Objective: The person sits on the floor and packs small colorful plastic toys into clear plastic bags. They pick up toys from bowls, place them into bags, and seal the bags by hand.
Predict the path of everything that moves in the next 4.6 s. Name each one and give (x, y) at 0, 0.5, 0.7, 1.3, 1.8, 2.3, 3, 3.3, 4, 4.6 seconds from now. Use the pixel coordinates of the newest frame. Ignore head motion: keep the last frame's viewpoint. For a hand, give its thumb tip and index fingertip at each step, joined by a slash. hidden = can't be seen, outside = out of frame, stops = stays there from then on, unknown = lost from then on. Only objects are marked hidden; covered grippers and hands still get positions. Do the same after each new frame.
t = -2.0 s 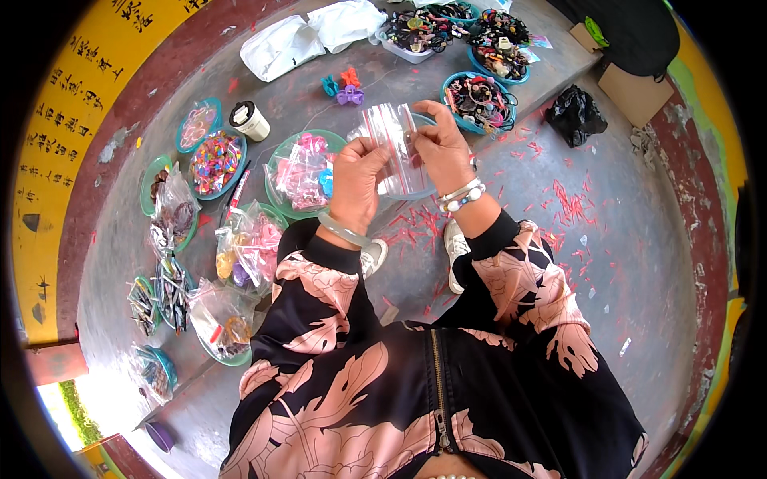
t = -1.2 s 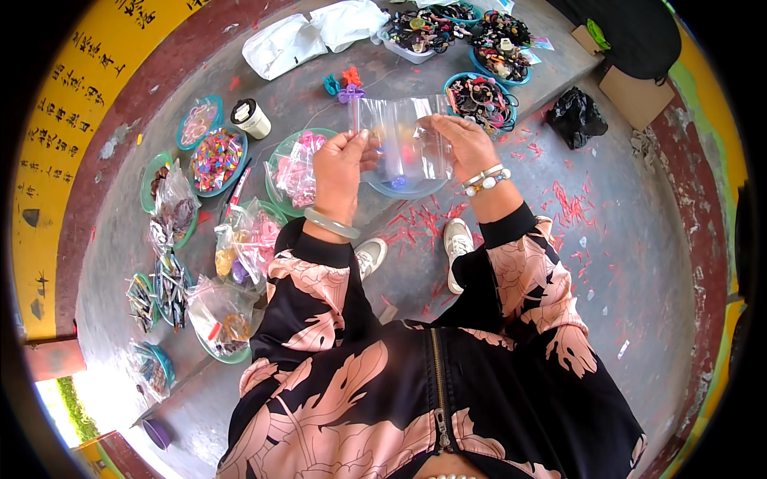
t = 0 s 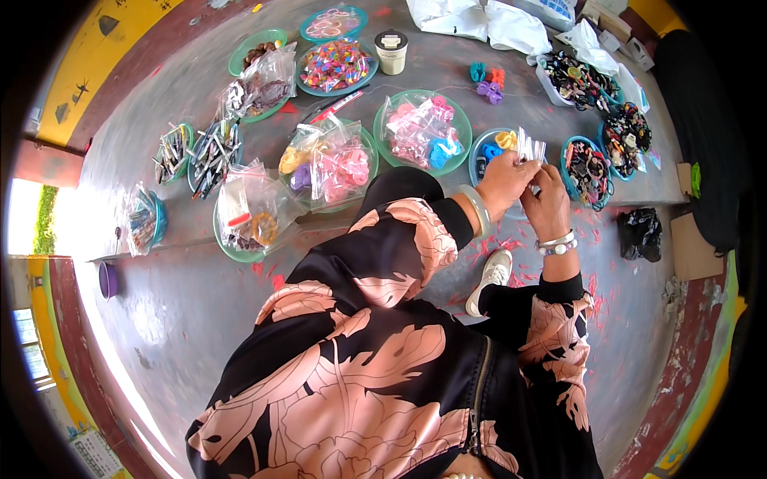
clear zip plastic bag: (531, 156) (546, 170) (537, 170) (523, 154) (514, 174) (525, 185) (537, 189) stops
clear zip plastic bags: (523, 148) (535, 161) (531, 152) (423, 91) (329, 152) stops
left hand: (534, 162)/(536, 171) (530, 157)/(535, 166) (529, 161)/(528, 169) (395, 84)/(401, 79) (310, 156)/(309, 155) (388, 116)/(381, 98) (541, 177)/(543, 178) (540, 163)/(540, 164) (542, 179)/(537, 186) (541, 183)/(535, 186)
right hand: (525, 182)/(529, 168) (558, 170)/(564, 156) (541, 167)/(543, 157) (561, 166)/(555, 163) (546, 164)/(542, 164) (538, 170)/(535, 177) (550, 197)/(552, 185) (557, 188)/(556, 185) (559, 193)/(557, 187) (545, 206)/(542, 202)

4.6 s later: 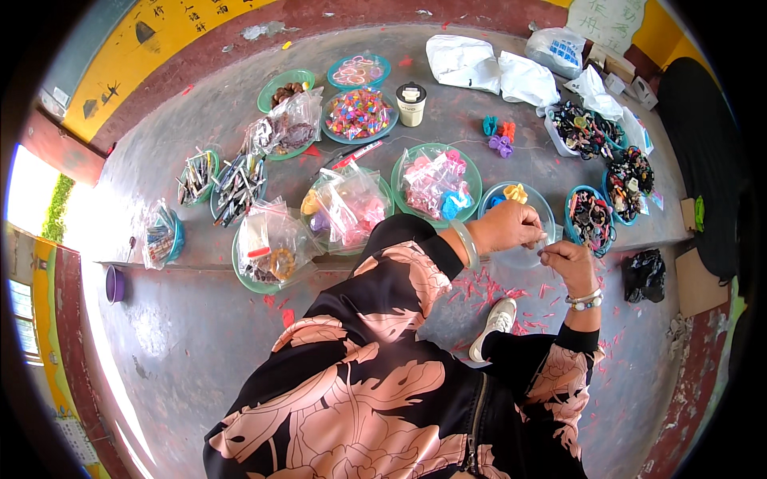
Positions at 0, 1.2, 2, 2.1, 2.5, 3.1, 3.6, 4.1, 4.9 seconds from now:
clear zip plastic bag: (539, 241) (546, 225) (530, 216) (530, 214) (531, 218) (537, 231) (535, 225) (530, 221) (531, 218)
right hand: (546, 256)/(544, 252) (555, 235)/(553, 231) (549, 237)/(548, 224) (548, 238)/(547, 225) (549, 241)/(547, 232) (553, 238)/(550, 236) (544, 244)/(539, 238) (545, 246)/(543, 242) (553, 239)/(549, 237)

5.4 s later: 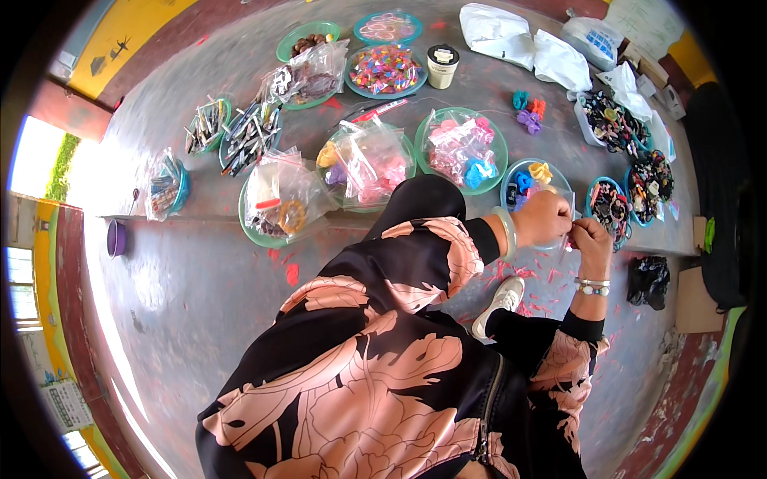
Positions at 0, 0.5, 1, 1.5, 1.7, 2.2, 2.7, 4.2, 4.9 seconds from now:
clear zip plastic bag: (558, 204) (567, 206) (562, 204) (563, 206) (564, 206) (566, 203) (566, 203) (558, 214) (554, 219)
left hand: (567, 223)/(564, 223) (568, 210)/(572, 213) (565, 213)/(568, 215) (564, 215)/(566, 217) (569, 214)/(568, 217) (571, 214)/(565, 218) (569, 214)/(564, 220) (545, 209)/(551, 190) (546, 212)/(543, 207)
right hand: (575, 226)/(571, 225) (581, 219)/(577, 219) (566, 221)/(569, 215) (572, 222)/(569, 219) (571, 220)/(567, 218) (570, 219)/(568, 220) (570, 219)/(567, 221) (566, 227)/(573, 220) (560, 229)/(561, 220)

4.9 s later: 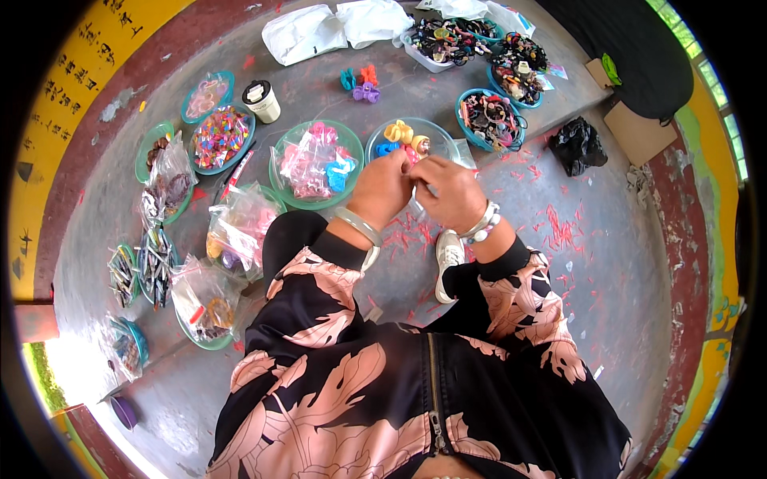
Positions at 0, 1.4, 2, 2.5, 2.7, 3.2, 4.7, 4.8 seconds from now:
clear zip plastic bag: (417, 174) (422, 156) (424, 141) (409, 158) (426, 147) (436, 150) (423, 160) (421, 158)
left hand: (409, 171)/(405, 168) (429, 180)/(429, 175) (426, 182)/(425, 179) (438, 203)/(443, 198) (447, 198)/(449, 190) (381, 128)/(376, 121) (378, 123)/(366, 124) (368, 120)/(356, 122)
right hand: (425, 180)/(420, 172) (418, 157)/(408, 146) (411, 157)/(404, 136) (402, 169)/(392, 151) (412, 161)/(404, 138) (450, 126)/(417, 121) (428, 157)/(400, 147) (435, 140)/(407, 130)

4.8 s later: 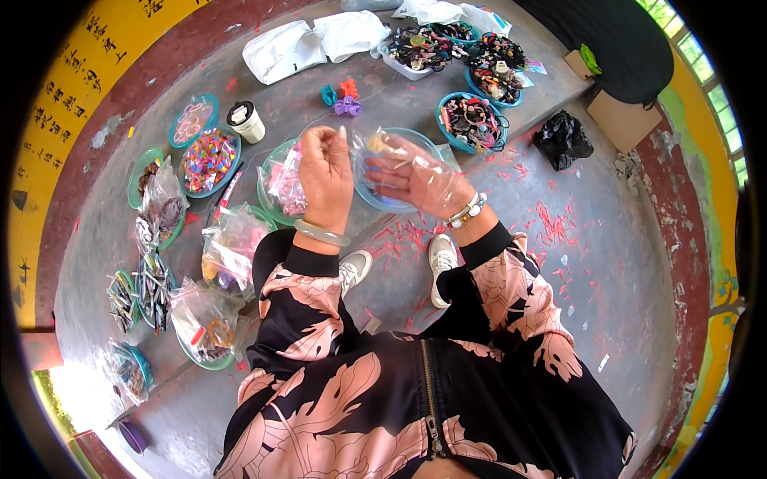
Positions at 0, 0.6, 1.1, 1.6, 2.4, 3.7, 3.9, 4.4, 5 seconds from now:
clear zip plastic bag: (401, 168) (408, 139) (407, 143) (408, 153) (440, 158) (429, 170) (421, 176) (379, 157) (389, 171)
left hand: (347, 135)/(336, 138) (426, 189)/(417, 186) (430, 194)/(422, 193) (433, 199)/(426, 198) (375, 141)/(371, 135) (356, 135)/(365, 136) (366, 141)/(377, 146) (316, 132)/(328, 138) (326, 133)/(318, 127)
right hand: (414, 149)/(386, 142) (422, 129)/(404, 123) (393, 156)/(382, 137) (389, 158)/(378, 140) (440, 126)/(406, 118) (438, 140)/(401, 123) (412, 155)/(377, 146) (427, 160)/(394, 149) (417, 173)/(413, 166)

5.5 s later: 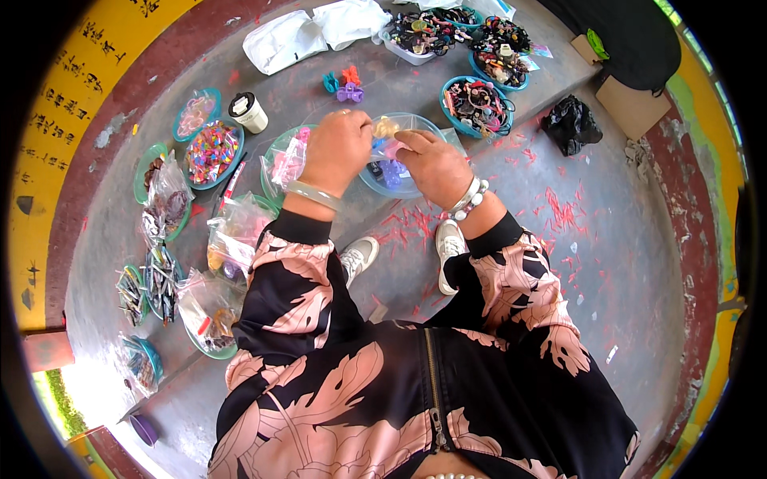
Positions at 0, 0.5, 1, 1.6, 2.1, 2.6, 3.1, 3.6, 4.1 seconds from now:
clear zip plastic bag: (386, 156) (336, 111) (349, 111) (352, 113) (381, 136) (403, 158) (400, 165) stops
large purple claw hair clip: (392, 174) (392, 174) (392, 174) (414, 156) (436, 112) (402, 110) (400, 127) (396, 142) (399, 152)
left hand: (369, 126)/(365, 125) (317, 114)/(316, 118) (331, 112)/(330, 116) (334, 115)/(333, 118) (364, 126)/(361, 124) (385, 140)/(382, 137) (382, 140)/(382, 136) (378, 139)/(378, 136) (392, 138)/(391, 136)
right hand: (410, 162)/(404, 156) (401, 136)/(403, 130) (393, 163)/(402, 165) (421, 144)/(424, 154) (463, 116)/(455, 104) (422, 134)/(422, 91) (426, 147)/(420, 105) (430, 152)/(412, 122) (419, 160)/(403, 130)

